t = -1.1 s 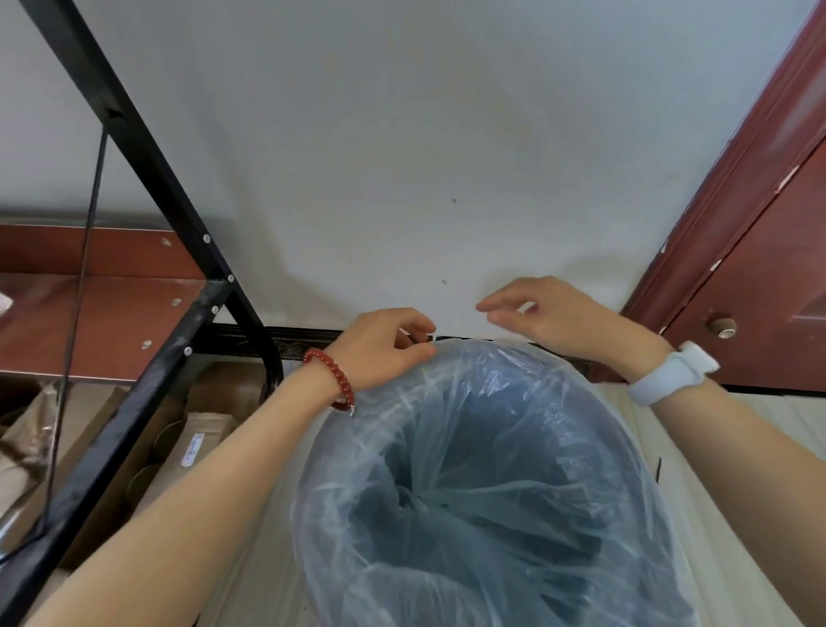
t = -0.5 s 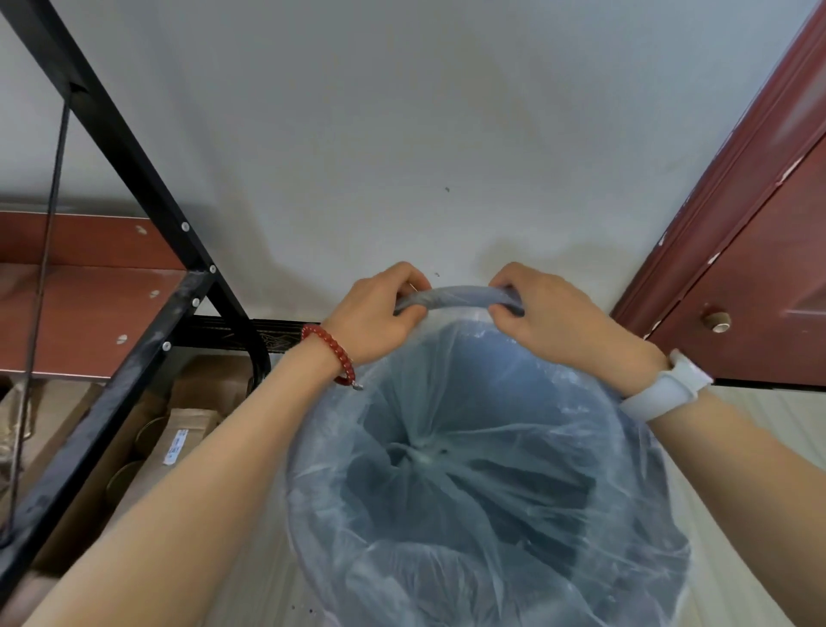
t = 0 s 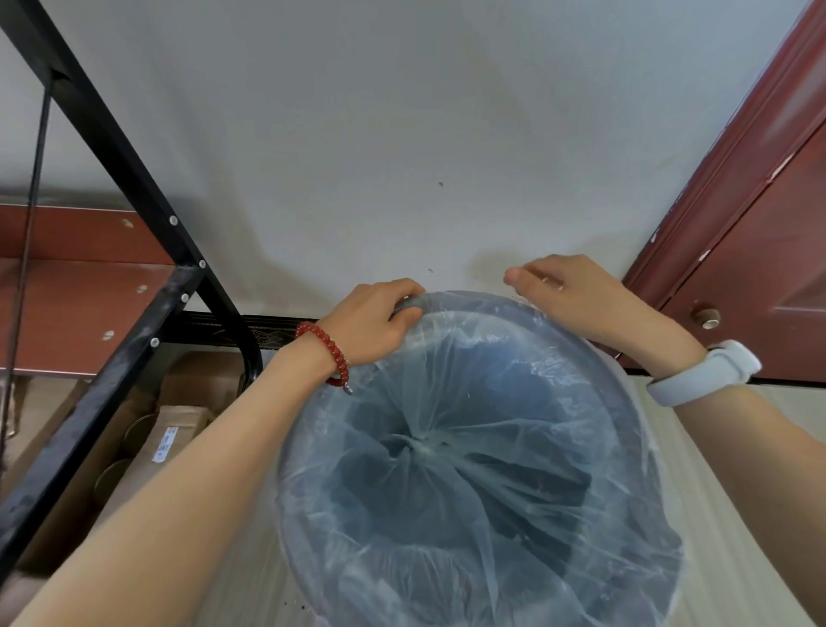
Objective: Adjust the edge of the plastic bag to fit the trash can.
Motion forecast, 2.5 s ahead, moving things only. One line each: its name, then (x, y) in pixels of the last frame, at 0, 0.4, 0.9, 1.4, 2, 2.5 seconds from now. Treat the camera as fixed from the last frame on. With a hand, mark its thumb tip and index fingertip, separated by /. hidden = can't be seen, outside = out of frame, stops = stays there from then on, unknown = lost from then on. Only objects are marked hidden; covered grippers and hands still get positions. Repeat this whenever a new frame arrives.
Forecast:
translucent plastic bag: (475, 463) (475, 467) (469, 477) (446, 409) (459, 417) (461, 430)
round gray trash can: (479, 476) (479, 480) (471, 488) (445, 413) (459, 420) (460, 433)
left hand: (419, 300)/(427, 296) (418, 303)/(423, 301) (420, 315)/(421, 312) (367, 283)/(365, 280) (427, 258)/(430, 242) (425, 266)/(411, 265)
right hand: (502, 266)/(507, 297) (498, 311)/(500, 318) (497, 327)/(501, 333) (530, 304)/(521, 281) (524, 278)/(518, 267) (516, 289)/(516, 285)

